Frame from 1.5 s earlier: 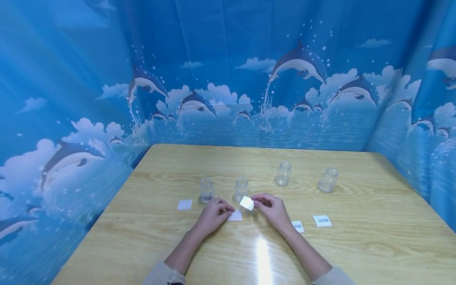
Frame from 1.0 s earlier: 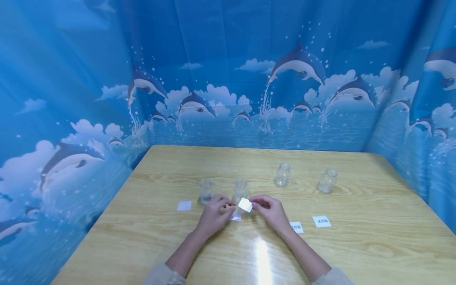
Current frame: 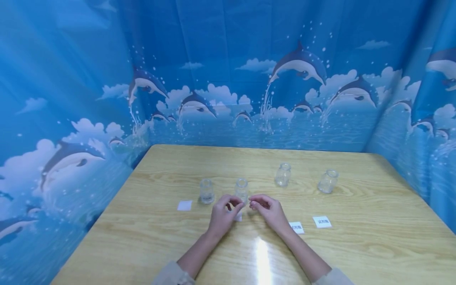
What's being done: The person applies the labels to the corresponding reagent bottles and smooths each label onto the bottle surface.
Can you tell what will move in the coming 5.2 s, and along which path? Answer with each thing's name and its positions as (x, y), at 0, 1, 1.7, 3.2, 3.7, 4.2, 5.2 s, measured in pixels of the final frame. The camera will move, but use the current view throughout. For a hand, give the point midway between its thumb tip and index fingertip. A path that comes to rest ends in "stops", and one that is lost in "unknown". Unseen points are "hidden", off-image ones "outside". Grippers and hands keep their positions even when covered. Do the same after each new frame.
left hand: (242, 204) (240, 204) (236, 200) (235, 194) stops
right hand: (250, 202) (251, 204) (247, 200) (248, 196) (242, 194) stops

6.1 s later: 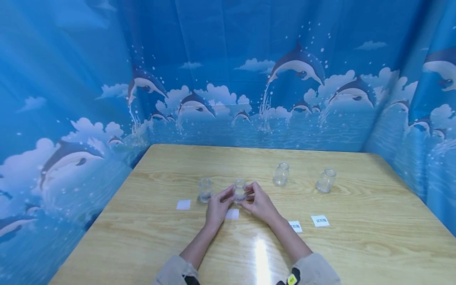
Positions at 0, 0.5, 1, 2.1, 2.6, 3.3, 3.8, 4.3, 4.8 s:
small clear glass bottle: (281, 174) (281, 174) (281, 174) (281, 174) (282, 174) (282, 180) (280, 188) (279, 192) (279, 193)
left hand: (233, 191) (233, 191) (233, 191) (268, 176) (277, 172) (278, 179) (275, 185) (275, 190) (272, 192)
right hand: (241, 197) (243, 195) (245, 193) (293, 171) (288, 171) (287, 179) (284, 186) (284, 191) (287, 192)

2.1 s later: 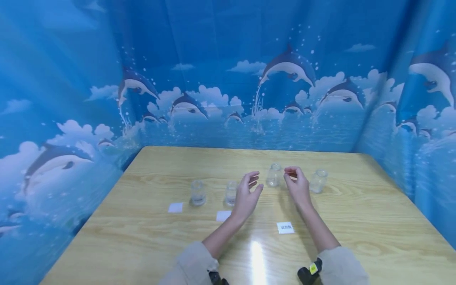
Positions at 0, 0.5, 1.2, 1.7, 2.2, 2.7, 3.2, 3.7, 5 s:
small clear glass bottle: (274, 176) (274, 175) (274, 181) (272, 189) (271, 193) stops
white printed sticker label: (286, 227) (286, 227) (286, 227) (286, 227) (286, 227) (286, 227) (285, 228) (275, 223) (273, 221)
left hand: (260, 178) (270, 173) (270, 180) (267, 186) (267, 191) (264, 193) (281, 227) (271, 222) (268, 219)
right hand: (285, 172) (280, 172) (279, 180) (276, 187) (276, 192) (279, 193) (288, 229) (279, 223) (277, 221)

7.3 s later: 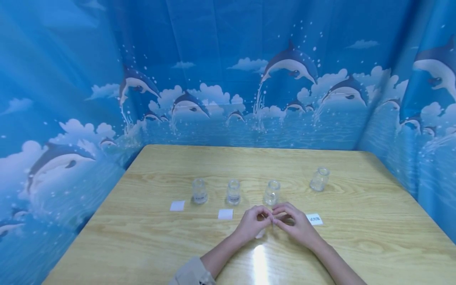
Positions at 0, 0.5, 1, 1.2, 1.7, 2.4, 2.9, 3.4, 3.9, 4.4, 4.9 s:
white printed sticker label: (272, 218) (274, 219) (273, 219) (274, 222) (275, 218) (277, 212) (284, 205) (283, 204) (281, 206) stops
white label backing paper: hidden hidden hidden hidden hidden (270, 211) (267, 208) (275, 224) stops
left hand: (273, 219) (271, 220) (270, 219) (268, 217) (271, 214) (266, 207) (263, 205) (272, 219) (270, 214) (281, 216) (278, 211)
right hand: (272, 219) (275, 217) (274, 218) (274, 218) (276, 215) (281, 209) (291, 203) (291, 203) (289, 204) (284, 207) (284, 205)

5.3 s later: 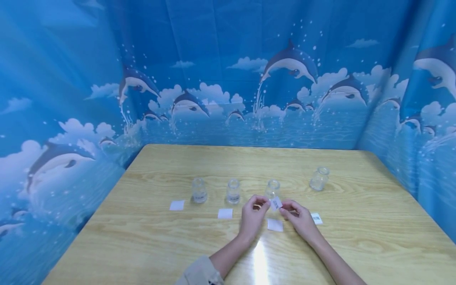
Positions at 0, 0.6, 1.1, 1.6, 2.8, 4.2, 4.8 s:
left hand: (270, 202) (270, 208) (271, 203) (268, 200) (267, 199) (266, 192) (267, 192)
right hand: (280, 207) (284, 205) (282, 203) (279, 201) (279, 200) (278, 198) (276, 197)

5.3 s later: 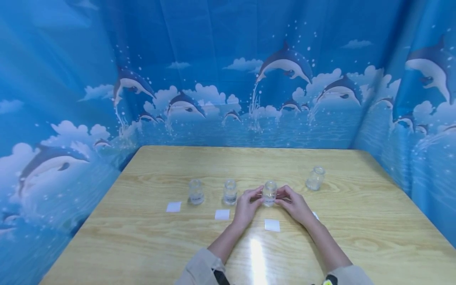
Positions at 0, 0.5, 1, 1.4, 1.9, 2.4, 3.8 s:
left hand: (263, 193) (263, 194) (263, 193) (263, 191) (260, 191) (284, 175) (311, 182)
right hand: (275, 197) (272, 201) (272, 199) (274, 198) (278, 195) (319, 177) (321, 181)

